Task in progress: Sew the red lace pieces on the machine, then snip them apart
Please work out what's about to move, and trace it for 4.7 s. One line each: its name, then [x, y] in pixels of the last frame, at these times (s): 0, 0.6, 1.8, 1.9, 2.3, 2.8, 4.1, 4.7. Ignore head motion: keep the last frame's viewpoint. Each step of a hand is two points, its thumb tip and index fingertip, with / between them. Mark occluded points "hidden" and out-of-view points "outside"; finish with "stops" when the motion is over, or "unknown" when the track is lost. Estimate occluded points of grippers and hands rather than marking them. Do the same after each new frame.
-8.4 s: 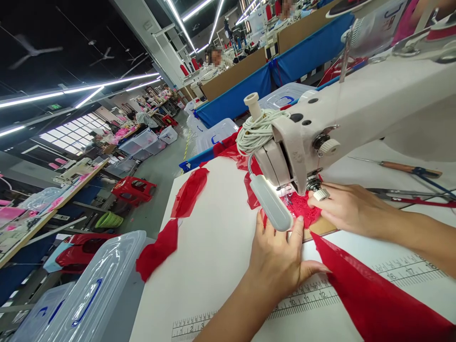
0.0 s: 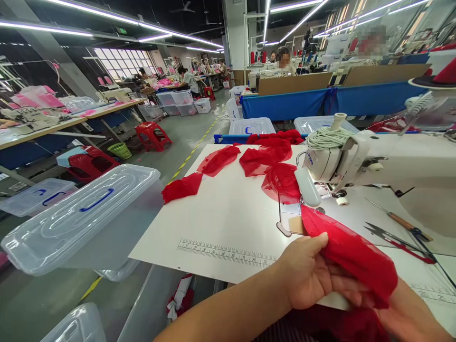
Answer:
red lace piece: [349, 252] [344, 262] [335, 263] [332, 268] [334, 268] [316, 256] [321, 257] [322, 259]
left hand: [324, 237]/[361, 253] [333, 285]/[344, 306] [309, 240]/[312, 232] [309, 243]/[317, 241] [316, 245]/[306, 239] [278, 213]/[282, 210] [291, 214]/[299, 215] [296, 210]/[298, 216]

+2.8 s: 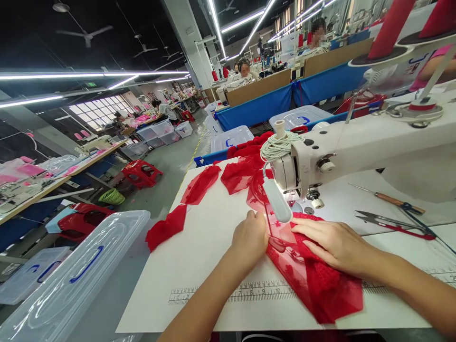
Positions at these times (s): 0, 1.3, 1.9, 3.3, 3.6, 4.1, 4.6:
red lace piece: [313, 271] [319, 270] [321, 272] [326, 270] [325, 268] [324, 267] [319, 259]
left hand: [265, 230]/[266, 228] [280, 227]/[289, 224] [283, 222]/[288, 226] [297, 239]/[293, 245] [305, 246]/[293, 231] [317, 267]/[298, 224] [308, 250]/[295, 216]
right hand: [309, 237]/[290, 230] [311, 226]/[293, 218] [309, 226]/[293, 218] [308, 229]/[293, 218] [323, 235]/[299, 225] [321, 235]/[298, 223] [317, 224]/[296, 217]

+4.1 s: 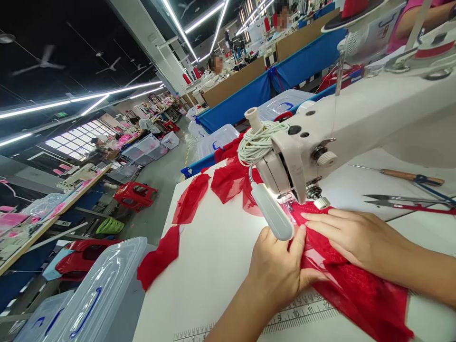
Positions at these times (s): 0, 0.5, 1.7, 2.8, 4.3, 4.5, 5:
red lace piece: [346, 277] [338, 267] [322, 245] [332, 265] [312, 245] [316, 248] [322, 254]
left hand: [338, 284]/[304, 227] [323, 260]/[299, 218] [306, 252]/[309, 267] [320, 272]/[332, 276] [329, 281]/[327, 299] [335, 286]/[329, 304] [338, 290]/[332, 299]
right hand: [333, 234]/[304, 225] [325, 222]/[300, 217] [349, 265]/[328, 252] [342, 282]/[339, 280] [331, 238]/[318, 237] [322, 233]/[325, 243] [318, 235]/[323, 244]

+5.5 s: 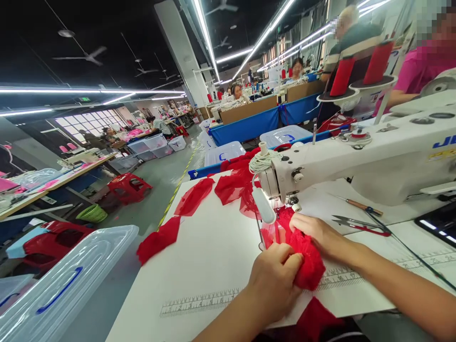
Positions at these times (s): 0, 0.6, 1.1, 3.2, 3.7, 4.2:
red lace piece: [298, 247] [298, 255] [294, 223] [299, 232] [300, 252] [300, 257]
left hand: [302, 274]/[300, 268] [280, 257]/[287, 258] [283, 216]/[279, 223] [279, 235]/[277, 239] [283, 230]/[283, 233] [274, 239]/[284, 233]
right hand: [293, 231]/[302, 240] [295, 233]/[306, 241] [301, 217]/[301, 220] [306, 219]/[304, 227] unknown

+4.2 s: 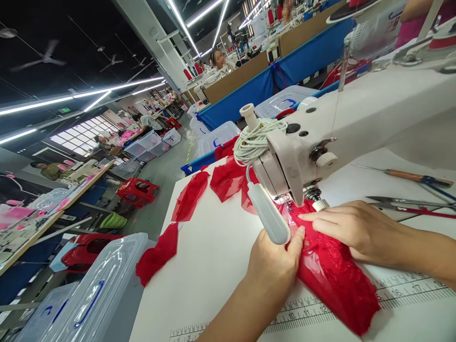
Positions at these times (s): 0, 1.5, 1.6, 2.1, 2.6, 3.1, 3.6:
red lace piece: [330, 266] [325, 261] [327, 262] [327, 260] [324, 258] [320, 248] [312, 243]
left hand: [290, 242]/[302, 232] [285, 233]/[297, 224] [285, 235]/[297, 225] [285, 233]/[294, 226] [289, 239]/[293, 229] [294, 249]/[304, 252] [305, 255]/[297, 260]
right hand: [323, 232]/[309, 232] [322, 221]/[308, 233] [320, 220]/[309, 232] [323, 219]/[313, 230] [322, 224]/[318, 232] unknown

